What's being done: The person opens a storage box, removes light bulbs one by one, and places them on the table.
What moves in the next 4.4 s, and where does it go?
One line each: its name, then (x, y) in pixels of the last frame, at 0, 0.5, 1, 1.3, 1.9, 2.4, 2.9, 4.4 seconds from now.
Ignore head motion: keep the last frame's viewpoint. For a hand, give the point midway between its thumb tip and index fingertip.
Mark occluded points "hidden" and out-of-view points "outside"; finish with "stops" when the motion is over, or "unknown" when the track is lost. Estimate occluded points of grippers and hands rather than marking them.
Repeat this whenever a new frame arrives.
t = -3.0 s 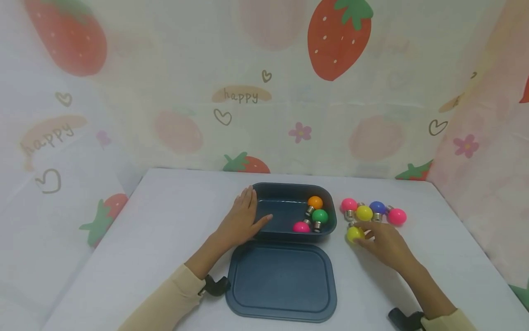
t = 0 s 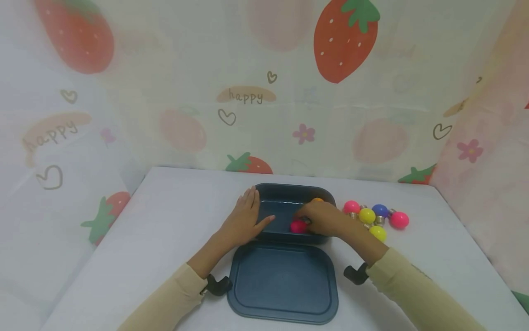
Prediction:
pink light bulb: (298, 226) (293, 224) (291, 224) (290, 224) (292, 214) (303, 208) (327, 206) (384, 221)
right hand: (293, 221) (288, 220) (285, 220) (283, 219) (286, 210) (297, 205) (319, 202) (374, 214)

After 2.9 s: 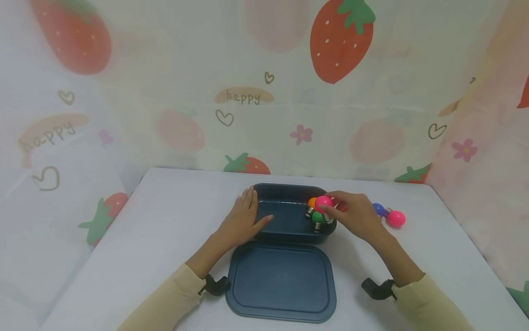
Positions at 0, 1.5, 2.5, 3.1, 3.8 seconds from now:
pink light bulb: (324, 205) (380, 220) (387, 227) (379, 230) (378, 231)
right hand: (316, 201) (371, 213) (378, 221) (371, 224) (370, 223)

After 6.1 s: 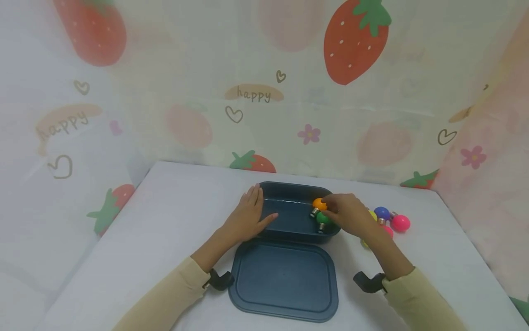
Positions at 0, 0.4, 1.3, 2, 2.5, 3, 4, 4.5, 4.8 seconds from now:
green light bulb: (323, 219) (320, 219) (319, 218) (318, 218) (316, 218) (315, 214) (326, 208) (334, 206) (337, 206)
right hand: (314, 206) (310, 206) (313, 215) (311, 213) (306, 213) (305, 208) (317, 201) (324, 200) (328, 201)

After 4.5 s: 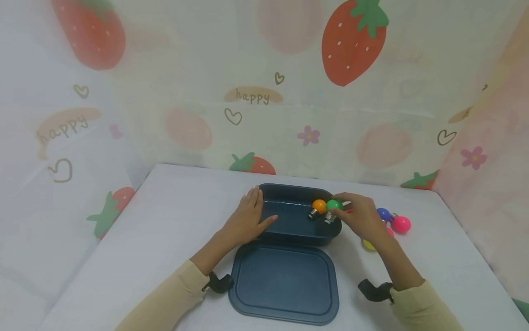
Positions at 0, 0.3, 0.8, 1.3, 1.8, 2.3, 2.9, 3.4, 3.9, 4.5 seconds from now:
green light bulb: (334, 207) (337, 207) (344, 208) (360, 212) (376, 215) (389, 218) (400, 223) (403, 230) (397, 232) (392, 234)
right hand: (323, 202) (327, 202) (334, 203) (350, 205) (366, 209) (376, 209) (387, 216) (390, 224) (384, 227) (379, 228)

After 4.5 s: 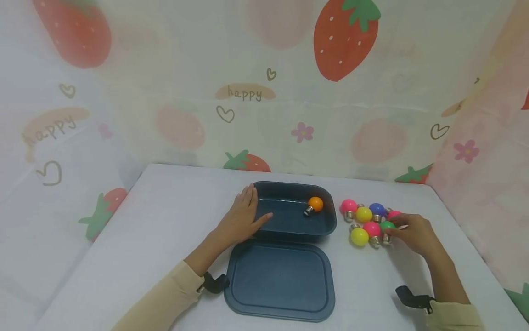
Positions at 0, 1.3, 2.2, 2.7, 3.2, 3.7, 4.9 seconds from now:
right hand: (374, 224) (381, 214) (362, 208) (334, 203) (312, 199) (303, 201) (301, 205)

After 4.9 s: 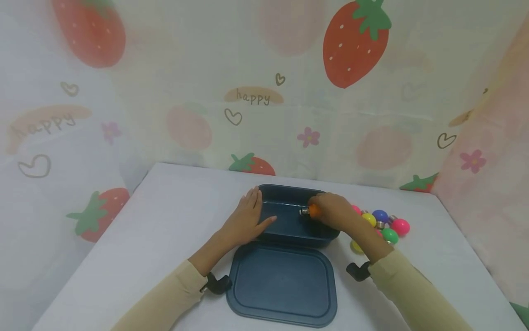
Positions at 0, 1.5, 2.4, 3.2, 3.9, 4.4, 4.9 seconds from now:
orange light bulb: (314, 211) (354, 213) (384, 229) (405, 238) (409, 243) (406, 247) (404, 249)
right hand: (305, 209) (341, 208) (370, 221) (390, 229) (394, 234) (394, 237) (393, 239)

